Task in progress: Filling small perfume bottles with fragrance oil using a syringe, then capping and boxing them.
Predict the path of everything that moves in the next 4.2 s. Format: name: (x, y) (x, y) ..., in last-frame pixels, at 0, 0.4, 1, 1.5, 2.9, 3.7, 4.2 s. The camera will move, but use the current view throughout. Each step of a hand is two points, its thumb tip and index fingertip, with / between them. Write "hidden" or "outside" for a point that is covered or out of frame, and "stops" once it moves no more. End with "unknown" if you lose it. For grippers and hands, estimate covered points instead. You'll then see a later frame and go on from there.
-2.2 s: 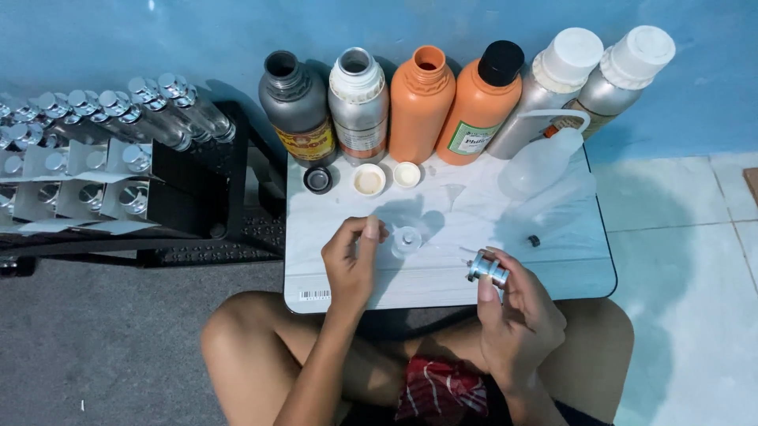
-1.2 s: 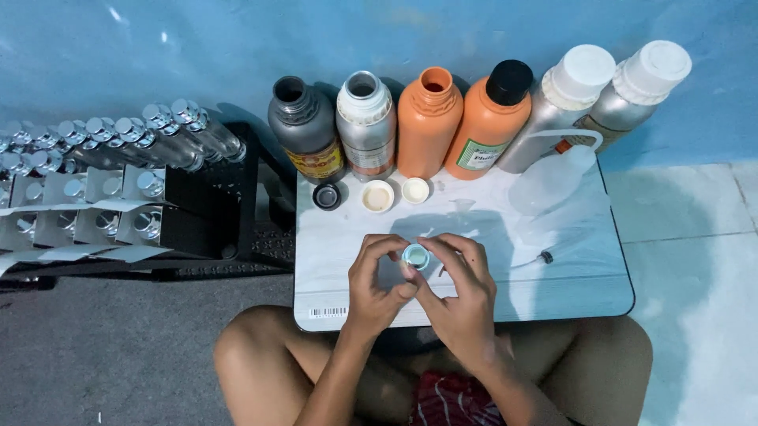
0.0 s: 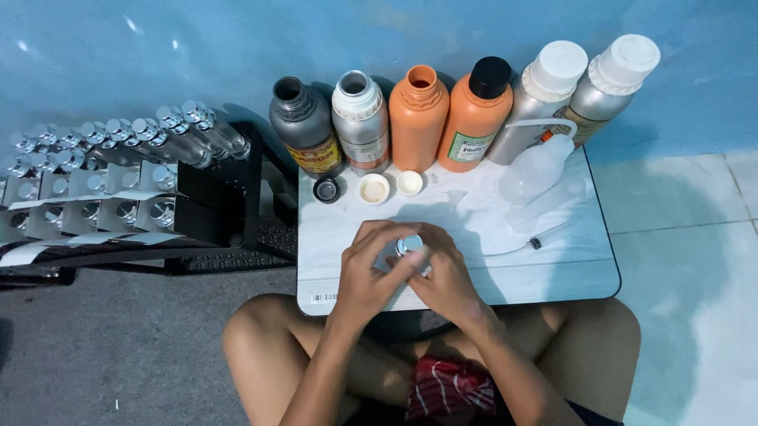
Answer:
clear glass perfume bottle: (409, 253) (413, 273) (451, 282) (468, 328) (451, 303) (487, 309) (408, 276)
chrome perfume cap: (410, 245) (424, 266) (461, 270) (464, 293) (452, 273) (569, 340) (446, 276)
left hand: (419, 251)/(415, 227) (441, 270)/(444, 238) (479, 309)/(468, 246) (475, 323)/(489, 292) (455, 254)/(463, 251) (311, 239)/(381, 217) (313, 252)/(392, 232)
right hand: (395, 256)/(398, 234) (407, 281)/(409, 263) (445, 301)/(449, 306) (458, 320)/(453, 333) (469, 268)/(435, 292) (494, 325)/(499, 286) (411, 300)/(422, 275)

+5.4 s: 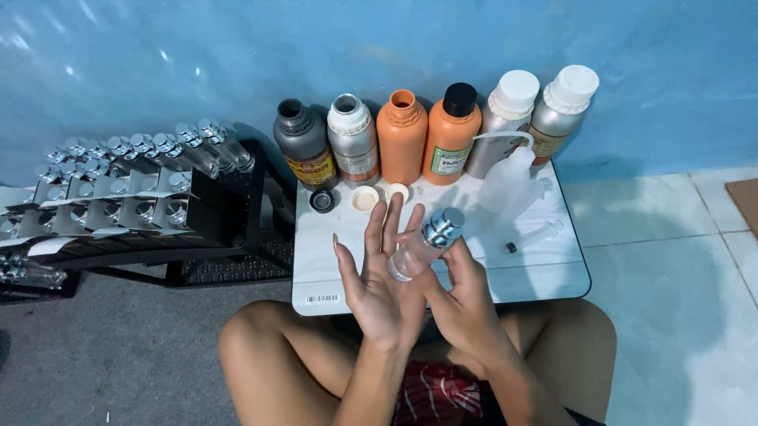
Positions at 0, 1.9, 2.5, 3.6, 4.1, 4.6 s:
clear glass perfume bottle: (413, 254) (399, 280) (439, 276) (518, 274) stops
chrome perfume cap: (443, 228) (426, 279) (424, 227) (359, 228) (394, 258) (393, 260)
left hand: (337, 248)/(384, 204) (371, 250)/(385, 262) (415, 237)/(423, 216) (381, 210)/(371, 246) (415, 241)/(393, 275) (413, 243)/(393, 276)
right hand: (416, 270)/(418, 239) (403, 303)/(417, 268) (456, 269)/(425, 239) (552, 258)/(491, 241) (559, 256)/(484, 238) (560, 239)/(482, 228)

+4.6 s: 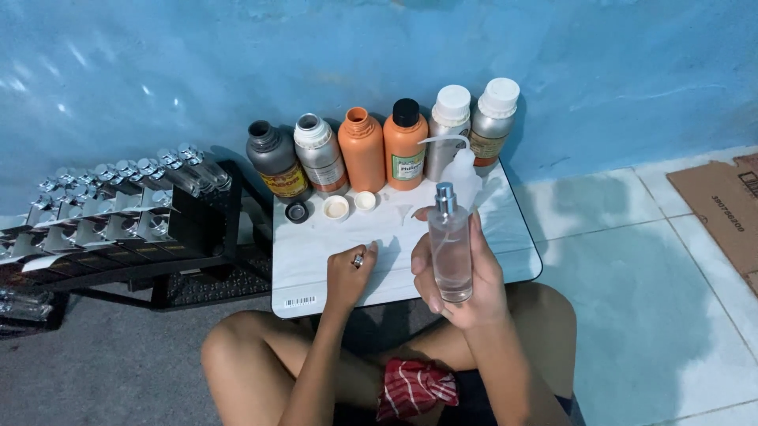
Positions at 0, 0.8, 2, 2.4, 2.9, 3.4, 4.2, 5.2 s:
clear glass perfume bottle: (451, 252) (442, 238) (420, 153) (440, 152) (435, 108) (468, 147) (483, 175) (408, 229)
chrome perfume cap: (358, 259) (359, 256) (359, 255) (358, 253) (358, 254) (357, 253) (357, 255) (337, 245)
left hand: (375, 242)/(359, 274) (375, 242)/(363, 267) (374, 243)/(365, 260) (374, 242)/(364, 260) (374, 242)/(365, 262) (373, 241)/(365, 263) (373, 242)/(364, 261) (346, 227)/(345, 240)
right hand: (480, 218)/(416, 214) (479, 195)/(402, 211) (389, 177)/(405, 147) (499, 129)/(439, 151) (493, 80)/(437, 104) (517, 120)/(456, 155) (546, 179)/(447, 185) (440, 210)/(395, 229)

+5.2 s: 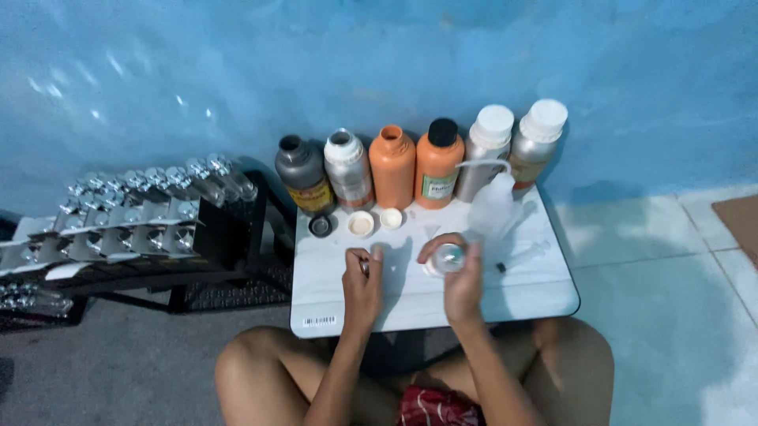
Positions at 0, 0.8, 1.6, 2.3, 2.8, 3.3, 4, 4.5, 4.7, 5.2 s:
clear glass perfume bottle: (444, 260) (394, 271) (399, 277) (399, 273) (399, 273) (399, 273) (399, 273) (399, 273) (399, 273) (407, 263)
chrome perfume cap: (364, 266) (390, 261) (398, 268) (399, 263) (399, 263) (399, 263) (399, 263) (399, 263) (399, 263) (407, 251)
red striped cloth: (439, 407) (439, 407) (439, 407) (439, 407) (481, 390) (514, 392) (426, 391) (412, 410) (416, 392) (466, 336)
left hand: (375, 249)/(372, 262) (405, 266)/(386, 246) (411, 269)/(401, 251) (399, 307)/(362, 264) (466, 416)/(468, 385) (464, 393)/(463, 367) (417, 359)/(426, 358) (398, 367)/(405, 399) (436, 372)/(424, 380) (419, 273)/(400, 251)
right hand: (479, 241)/(428, 257) (425, 258)/(395, 261) (428, 255)/(392, 256) (429, 366)/(427, 346) (502, 403)/(497, 379) (520, 396)/(526, 373) (432, 371)/(441, 360) (423, 386)/(433, 375) (449, 386)/(433, 373) (505, 331)/(489, 316)

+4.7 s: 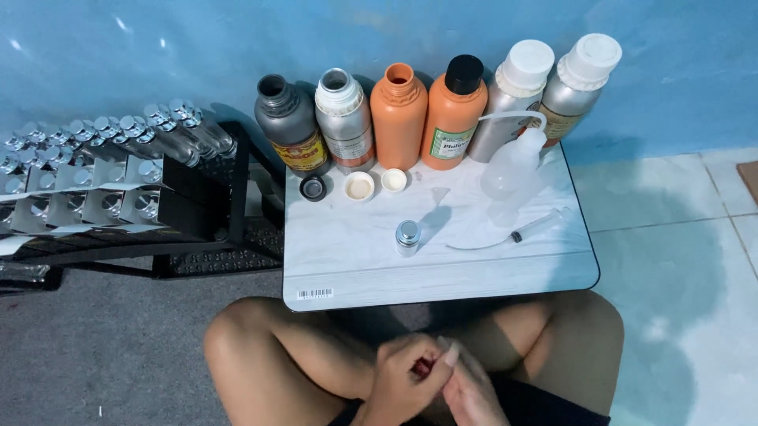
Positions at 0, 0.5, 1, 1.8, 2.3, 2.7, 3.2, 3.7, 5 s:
clear glass perfume bottle: (406, 244) (418, 232) (390, 258) (353, 266) (360, 271) (366, 274) (373, 279) (373, 272) (356, 258)
chrome perfume cap: (407, 233) (419, 219) (388, 231) (333, 230) (346, 242) (357, 251) (370, 262) (353, 252) (334, 234)
red striped cloth: (423, 366) (481, 313) (380, 204) (394, 325) (369, 279) (388, 308) (356, 269) (372, 266) (382, 312)
left hand: (448, 351)/(434, 359) (433, 245)/(411, 218) (389, 257)/(403, 217) (341, 268)/(356, 232) (397, 290)/(398, 294) (389, 307)/(394, 310) (389, 290)/(378, 235) (322, 326)/(353, 233) (340, 261)/(332, 213)
right hand: (455, 356)/(438, 342) (525, 308)/(506, 290) (411, 273)/(416, 231) (422, 284)/(421, 257) (361, 283)/(364, 264) (429, 263)/(397, 288) (382, 285)/(378, 233) (380, 299)/(395, 252) (408, 283)/(391, 258)

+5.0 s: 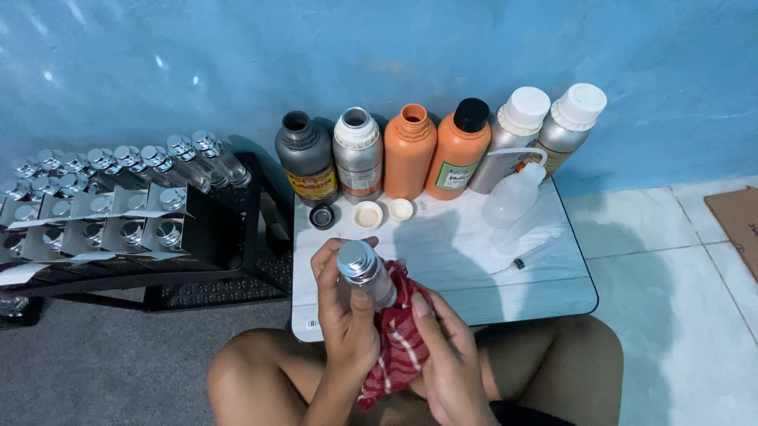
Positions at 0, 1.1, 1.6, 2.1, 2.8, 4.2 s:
clear glass perfume bottle: (374, 284) (376, 313) (419, 314) (420, 313) (539, 310) (551, 242)
chrome perfume cap: (356, 262) (369, 290) (447, 313) (451, 331) (573, 300) (587, 217)
red striped cloth: (397, 337) (393, 253) (381, 318) (389, 263) (361, 284) (462, 240)
left hand: (364, 288)/(352, 242) (369, 320)/(373, 256) (396, 339)/(436, 277) (383, 312)/(401, 315) (365, 292)/(354, 292) (487, 282)/(459, 244)
right hand: (420, 308)/(399, 284) (395, 331)/(394, 270) (399, 349)/(419, 287) (395, 323)/(413, 291) (534, 312)/(532, 294) (562, 230)/(549, 226)

